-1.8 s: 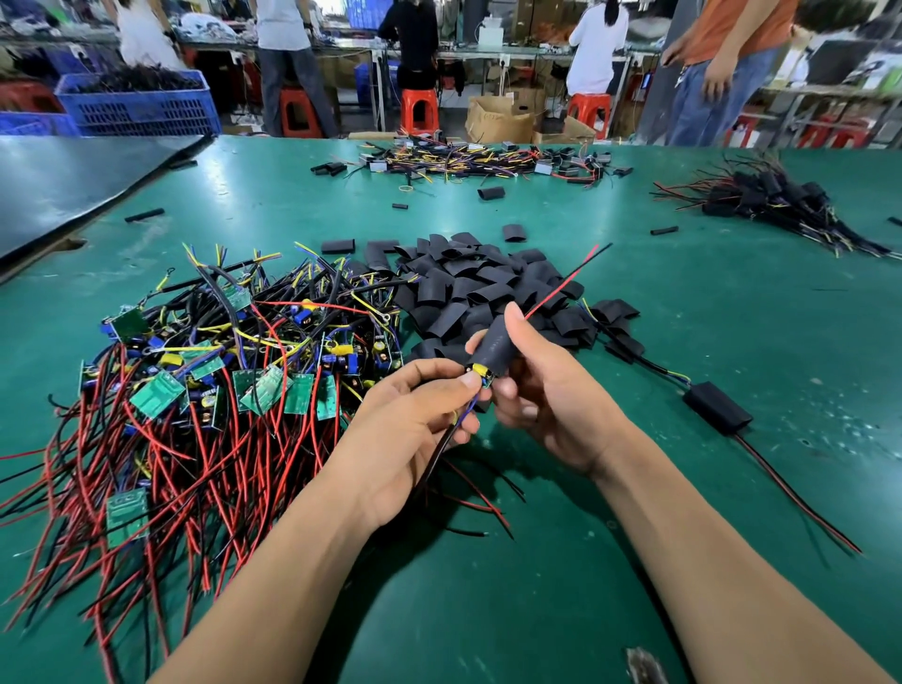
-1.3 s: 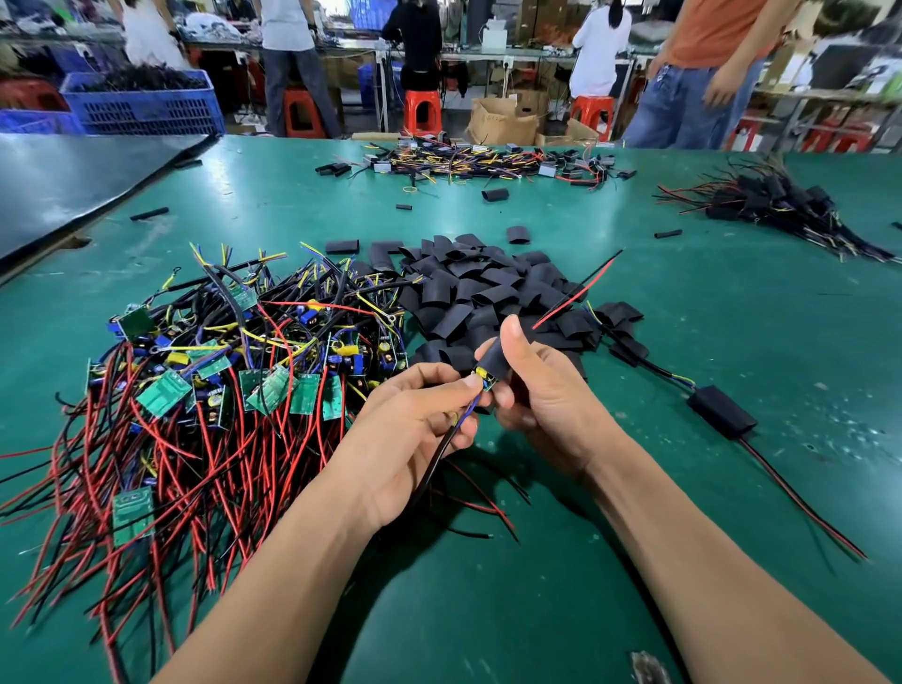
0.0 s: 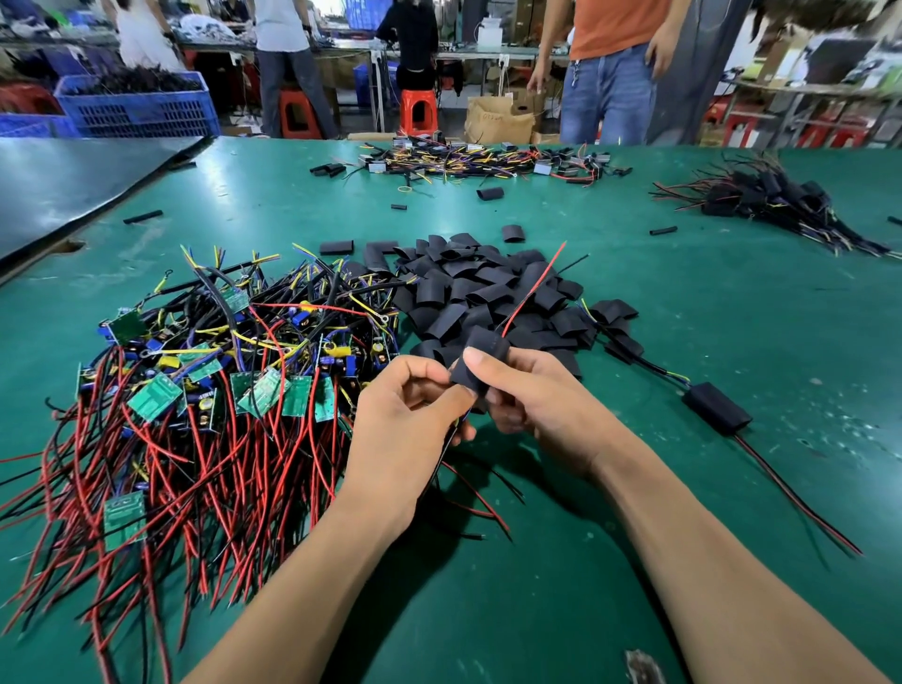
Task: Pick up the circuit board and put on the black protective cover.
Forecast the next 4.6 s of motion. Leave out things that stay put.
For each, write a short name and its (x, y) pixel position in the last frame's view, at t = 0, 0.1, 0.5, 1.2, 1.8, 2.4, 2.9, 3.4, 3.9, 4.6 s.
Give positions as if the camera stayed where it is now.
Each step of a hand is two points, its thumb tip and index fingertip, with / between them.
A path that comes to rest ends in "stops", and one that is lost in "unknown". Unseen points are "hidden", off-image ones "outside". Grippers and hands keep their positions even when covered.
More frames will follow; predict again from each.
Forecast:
small circuit board with wires: (475, 367) (478, 364) (479, 364) (526, 346) (647, 361) (669, 358) (686, 374) stops
black protective sleeve: (479, 358) (482, 357) (482, 357) (526, 336) (644, 358) (668, 355) (686, 374) stops
small circuit board with wires: hidden hidden hidden hidden hidden hidden hidden hidden (424, 361) (479, 413)
left hand: (468, 391)/(451, 382) (467, 389)/(450, 384) (464, 386)/(448, 387) (542, 436)/(507, 346) (501, 417)/(513, 417) (499, 416)/(514, 421) (469, 396)/(468, 378) (401, 385)/(417, 394) (405, 376)/(407, 392) (484, 386)/(497, 367)
right hand: (464, 350)/(468, 387) (464, 348)/(466, 384) (462, 349)/(470, 390) (506, 331)/(502, 346) (647, 389)/(647, 366) (673, 383)/(668, 376) (553, 340)/(559, 324) (398, 344)/(392, 348) (409, 337)/(409, 328) (469, 412)/(474, 399)

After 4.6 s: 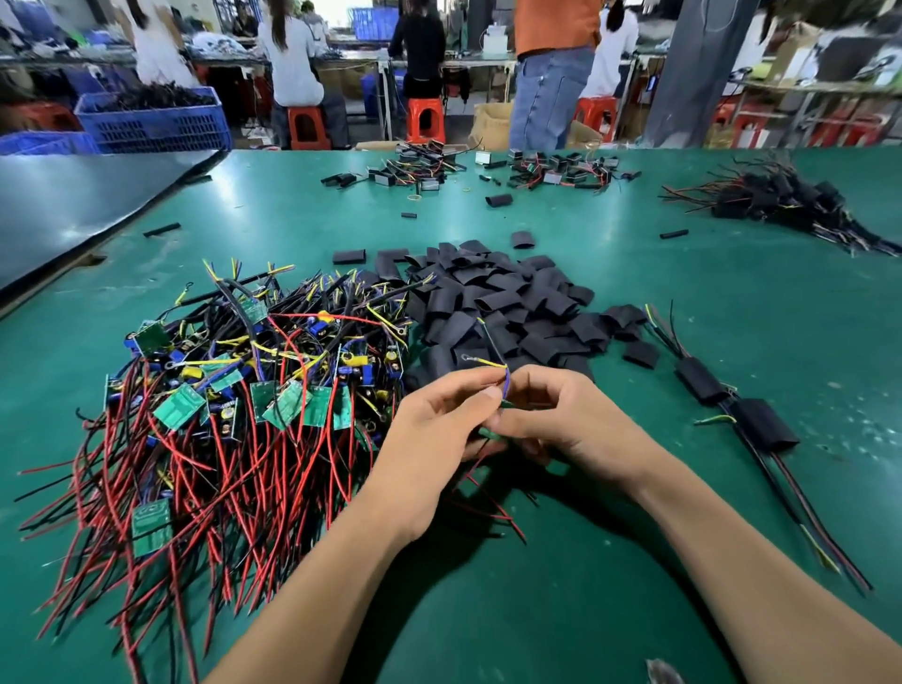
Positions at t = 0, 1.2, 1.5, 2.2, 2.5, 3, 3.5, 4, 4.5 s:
small circuit board with wires: (493, 420) (472, 351) (483, 356) (457, 396) (488, 436) (467, 433) (453, 436) (460, 443) (479, 448)
black protective sleeve: hidden hidden hidden hidden hidden (525, 368) (503, 382) (506, 373) (542, 346)
left hand: (498, 393)/(511, 375) (480, 368)/(478, 322) (487, 370)/(489, 328) (466, 344)/(497, 435) (513, 400)/(518, 410) (488, 386)/(505, 395) (497, 398)/(493, 411) (492, 370)/(498, 413) (485, 388)/(516, 396)
right hand: (484, 420)/(489, 407) (538, 353)/(522, 346) (490, 405)/(482, 406) (505, 395)/(483, 387) (516, 385)/(495, 366) (505, 388)/(509, 351) (516, 385)/(483, 361) (500, 381)/(497, 354) (555, 336)/(525, 339)

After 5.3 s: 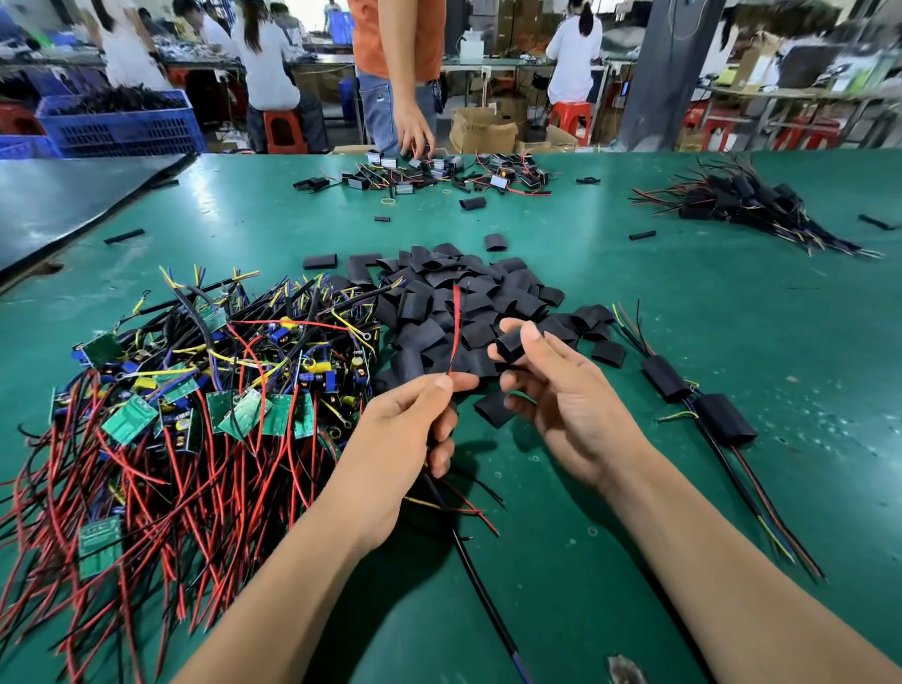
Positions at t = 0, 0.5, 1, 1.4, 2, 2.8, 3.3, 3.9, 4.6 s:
small circuit board with wires: (428, 448) (420, 457) (406, 464) (404, 465) (457, 442) (473, 394) (466, 389) (464, 384) (465, 392)
black protective sleeve: (514, 343) (531, 331) (534, 327) (531, 328) (505, 357) (501, 352) (494, 359) stops
left hand: (445, 378)/(478, 382) (449, 394)/(471, 393) (446, 399)/(465, 412) (447, 401)/(467, 413) (445, 370)/(471, 392) (470, 409)/(481, 410) (459, 404)/(451, 419) (451, 404)/(465, 392) (453, 407)/(464, 390)
right hand: (521, 330)/(498, 329) (543, 321)/(539, 332) (545, 320)/(536, 317) (536, 327)/(525, 320) (502, 355)/(509, 347) (503, 351)/(497, 346) (495, 361)/(493, 360) (489, 365)/(483, 364) (484, 375)/(473, 362)

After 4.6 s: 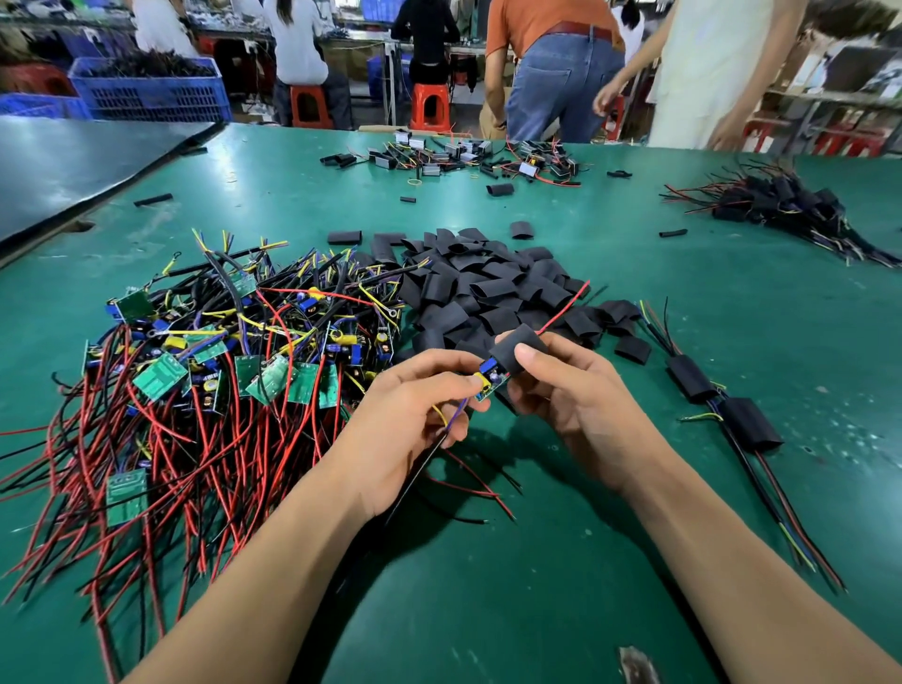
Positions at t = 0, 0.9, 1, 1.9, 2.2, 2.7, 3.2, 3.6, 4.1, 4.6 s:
black protective sleeve: (517, 348) (509, 351) (508, 350) (509, 355) (506, 354) (505, 365) (513, 361) (508, 368) (505, 369) (501, 355)
left hand: (478, 389)/(489, 373) (475, 378)/(488, 366) (471, 374)/(485, 364) (471, 375)/(473, 377) (469, 370)/(474, 376) (465, 375)/(472, 376) (476, 383)/(475, 370) (470, 382)/(475, 370) (482, 389)/(485, 365) (482, 376)/(493, 372)
right hand: (511, 359)/(500, 346) (526, 338)/(493, 339) (527, 336)/(492, 335) (527, 328)/(482, 356) (525, 328)/(482, 358) (519, 347)/(475, 364) (531, 330)/(477, 356) (519, 347)/(481, 368) (517, 345)/(487, 366) (497, 366)/(492, 363)

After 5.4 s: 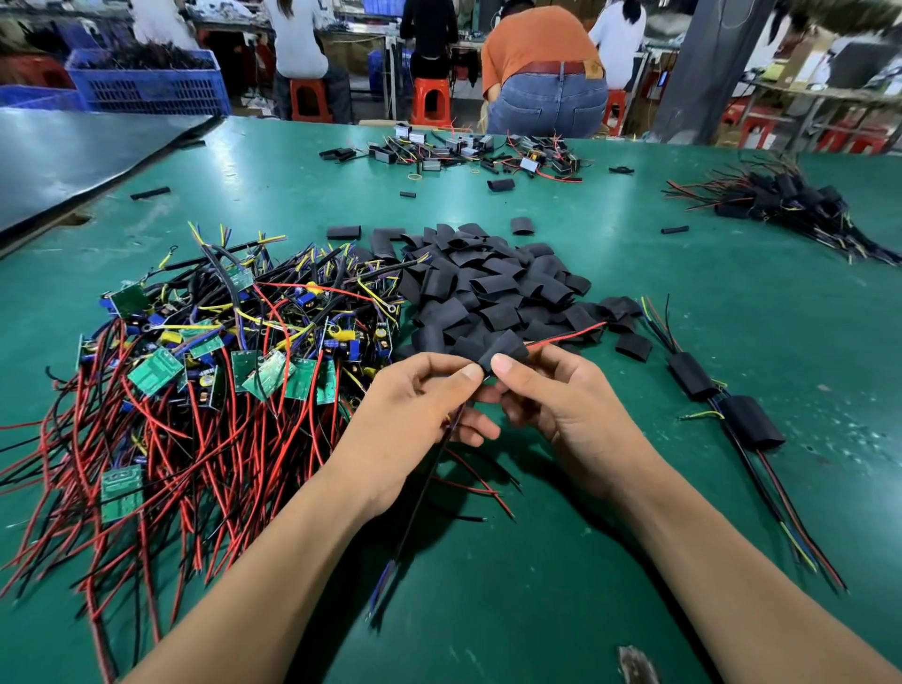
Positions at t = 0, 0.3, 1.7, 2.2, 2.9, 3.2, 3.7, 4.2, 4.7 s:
small circuit board with wires: (495, 357) (487, 366) (497, 371) (492, 368) (492, 361) (501, 363) (496, 362) (493, 366) (524, 372)
black protective sleeve: (502, 351) (500, 358) (514, 359) (504, 355) (498, 351) (507, 356) (503, 354) (495, 362) (524, 366)
left hand: (472, 371)/(478, 376) (476, 380)/(465, 374) (478, 371)/(487, 376) (481, 368)/(491, 390) (487, 374)/(508, 396) (490, 384)/(491, 387) (485, 380)/(480, 372) (484, 383)/(476, 376) (513, 407)/(512, 387)
right hand: (492, 363)/(491, 363) (506, 340)/(483, 363) (528, 324)/(480, 341) (529, 323)/(475, 339) (510, 336)/(494, 334) (519, 330)/(490, 338) (517, 335)/(486, 332) (508, 341)/(474, 338) (494, 354)/(492, 362)

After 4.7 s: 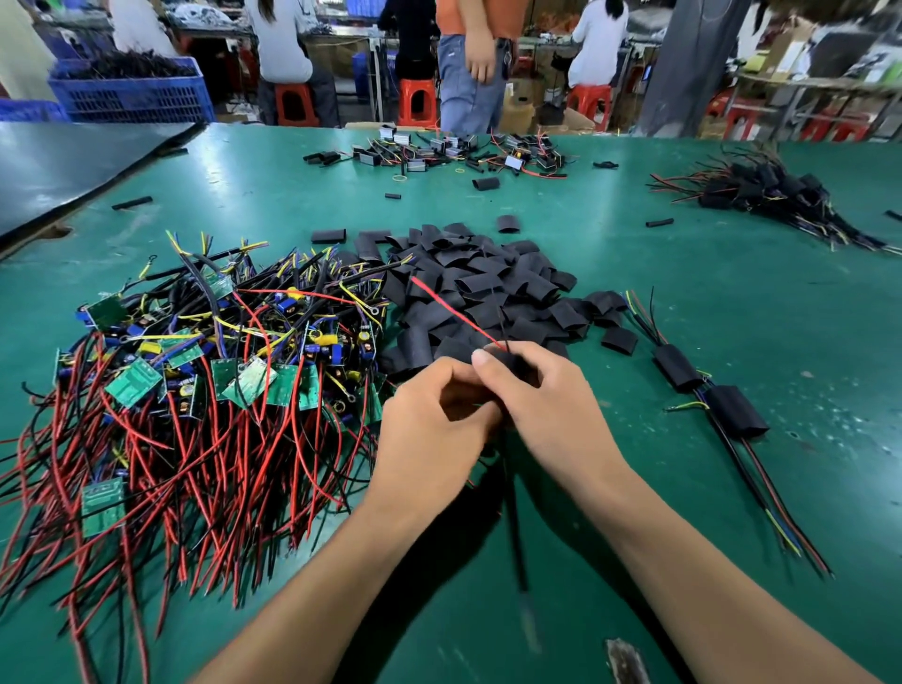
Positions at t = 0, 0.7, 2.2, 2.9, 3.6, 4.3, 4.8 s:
small circuit board with wires: (505, 369) hidden (688, 368) stops
black protective sleeve: (505, 364) hidden (688, 368) stops
small circuit board with wires: hidden hidden (380, 341) (526, 323) (491, 349) (555, 379) (449, 425)
left hand: (498, 405)/(496, 385) (479, 394)/(490, 390) (412, 366)/(436, 398) (452, 367)/(469, 367) (459, 384)/(478, 358) (490, 386)/(506, 388) (472, 394)/(475, 384)
right hand: (478, 353)/(477, 360) (639, 339)/(658, 322) (374, 322)/(379, 341) (527, 313)/(492, 319) (519, 344)/(485, 341) (533, 346)/(529, 355) (509, 329)/(505, 367)

